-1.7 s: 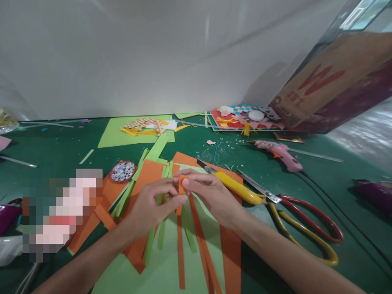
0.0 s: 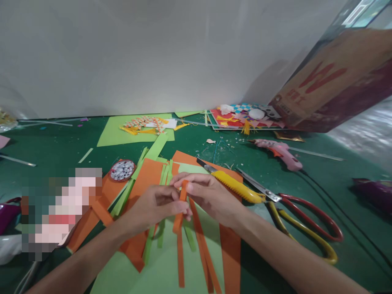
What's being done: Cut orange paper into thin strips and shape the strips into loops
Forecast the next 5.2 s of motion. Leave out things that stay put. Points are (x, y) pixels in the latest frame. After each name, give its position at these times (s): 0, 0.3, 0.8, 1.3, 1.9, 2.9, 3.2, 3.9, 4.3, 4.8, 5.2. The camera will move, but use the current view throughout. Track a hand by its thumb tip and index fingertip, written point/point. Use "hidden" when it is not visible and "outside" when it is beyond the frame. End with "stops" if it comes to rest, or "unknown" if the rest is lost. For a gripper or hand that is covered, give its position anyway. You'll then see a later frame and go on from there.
orange paper strip: (181, 202) (179, 205) (169, 205) (165, 203) (171, 207) (167, 207) (168, 208) (167, 207) (165, 206) (158, 221) (165, 226)
left hand: (191, 206)/(178, 215) (184, 194)/(178, 203) (184, 189)/(186, 198) (181, 185)/(183, 193) (180, 182)/(182, 198) (176, 179)/(180, 196) (177, 180)/(180, 197) (175, 178)/(177, 195) (174, 179)/(179, 194) (176, 179)/(180, 194) (163, 168)/(170, 177)
right hand: (185, 185)/(176, 188) (187, 185)/(180, 186) (182, 193)/(177, 188) (181, 182)/(182, 184) (180, 183)/(179, 186) (180, 181)/(179, 189) (181, 183)/(180, 191) (182, 183)/(170, 181) (182, 183)/(171, 179) (183, 182)/(170, 181) (186, 180)/(184, 183)

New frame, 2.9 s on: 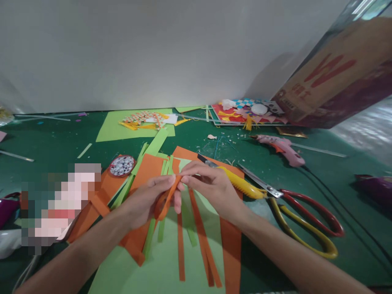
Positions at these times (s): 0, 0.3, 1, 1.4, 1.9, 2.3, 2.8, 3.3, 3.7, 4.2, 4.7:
orange paper strip: (167, 202) (168, 203) (167, 202) (166, 201) (159, 216) (166, 221) (165, 201) (166, 193) (169, 209) stops
left hand: (177, 174)/(181, 191) (178, 175)/(181, 192) (176, 173)/(178, 190) (175, 173)/(180, 189) (177, 173)/(181, 189) (163, 162)/(171, 172) (147, 157)/(154, 157) (138, 155)/(145, 155) (173, 167)/(177, 178) (178, 173)/(184, 181) (179, 173)/(185, 185)
right hand: (181, 176)/(180, 184) (182, 177)/(181, 186) (183, 177)/(170, 175) (183, 177)/(172, 174) (184, 177)/(171, 176) (187, 175)/(184, 178) (172, 204)/(161, 207) (176, 202)/(158, 209) (166, 201)/(186, 216) (163, 206)/(189, 216) (164, 201)/(189, 215)

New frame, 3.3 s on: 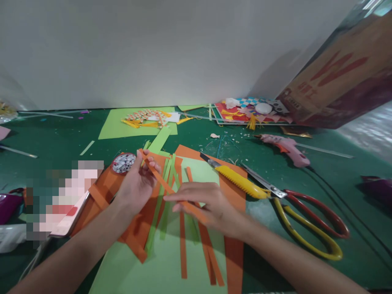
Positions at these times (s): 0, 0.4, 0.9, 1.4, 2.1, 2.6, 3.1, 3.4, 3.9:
orange paper strip: (169, 191) (172, 206) (175, 209) (173, 207) (177, 201) (175, 204) stops
left hand: (141, 152)/(148, 152) (177, 165)/(180, 176) (181, 170)/(188, 179) (183, 170)/(188, 183) (184, 175)/(188, 192) (185, 176)/(185, 191) (183, 173)/(185, 187) (183, 173)/(186, 186) (182, 171)/(183, 183)
right hand: (179, 200)/(161, 207) (170, 199)/(189, 214) (167, 203)/(192, 214) (168, 199)/(193, 213) (185, 175)/(184, 181) (184, 176)/(183, 183) (188, 173)/(181, 177) (190, 172)/(179, 175) (190, 174)/(174, 172)

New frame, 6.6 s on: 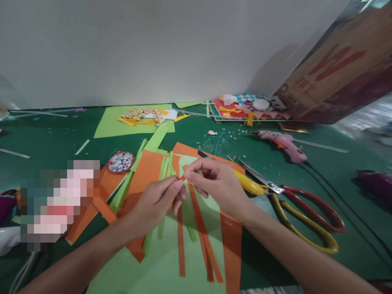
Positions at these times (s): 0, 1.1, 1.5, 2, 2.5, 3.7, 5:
orange paper strip: (182, 179) (188, 172) (189, 171) (189, 173) (189, 174) (172, 201) (171, 201)
left hand: (181, 180)/(181, 201) (180, 182)/(178, 206) (180, 182)/(175, 203) (185, 187)/(174, 206) (179, 186)/(183, 199) (181, 176)/(190, 195) (179, 173)/(183, 197)
right hand: (184, 172)/(187, 179) (202, 155)/(203, 160) (207, 150)/(212, 157) (209, 148)/(218, 157) (211, 146)/(215, 153) (183, 173)/(185, 179) (184, 174)/(180, 178)

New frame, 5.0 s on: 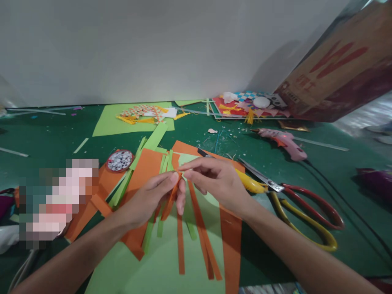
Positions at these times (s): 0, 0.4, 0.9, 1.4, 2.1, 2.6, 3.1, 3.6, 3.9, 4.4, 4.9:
orange paper strip: (171, 199) (171, 201) (170, 201) (169, 201) (167, 200) (166, 200) (166, 202) (178, 178) (180, 180) (183, 178) (187, 173)
left hand: (178, 172)/(183, 195) (178, 169)/(181, 190) (179, 171)/(180, 195) (179, 171)/(180, 195) (178, 170)/(182, 193) (177, 171)/(181, 194) (177, 172)/(181, 195) (180, 183)/(178, 208) (180, 185)/(182, 204) (182, 184)/(179, 207) (181, 184)/(177, 208)
right hand: (184, 172)/(179, 176) (191, 175)/(167, 174) (183, 174)/(174, 177) (184, 175)/(171, 171) (185, 175)/(171, 172) (185, 175)/(171, 174) (184, 175)/(175, 180) (182, 176)/(179, 184) (184, 175)/(182, 183) (188, 167)/(188, 176) (197, 156)/(197, 163)

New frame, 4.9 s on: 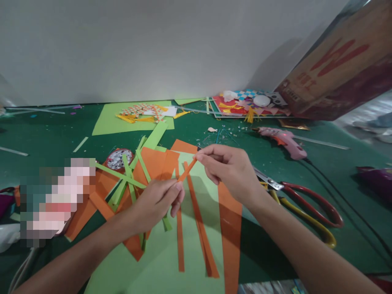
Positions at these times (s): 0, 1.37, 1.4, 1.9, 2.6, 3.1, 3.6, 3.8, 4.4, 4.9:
orange paper strip: (186, 171) (179, 190) (178, 190) (171, 193) (170, 192) (181, 177) (169, 195) (172, 194) (166, 186) (164, 182)
left hand: (180, 183)/(177, 206) (182, 173)/(193, 192) (182, 173)/(193, 192) (182, 173)/(188, 193) (180, 172)/(193, 190) (183, 180)/(188, 198) (171, 169)/(183, 181) (169, 164)/(184, 171) (163, 161)/(177, 165) (158, 158)/(172, 162)
right hand: (197, 155)/(197, 162) (190, 163)/(191, 169) (189, 163)/(190, 169) (184, 171)/(182, 179) (184, 171)/(183, 180) (185, 175)/(188, 184) (184, 166)/(191, 179) (175, 176)/(182, 191) (158, 197)/(167, 215) (159, 197)/(180, 211)

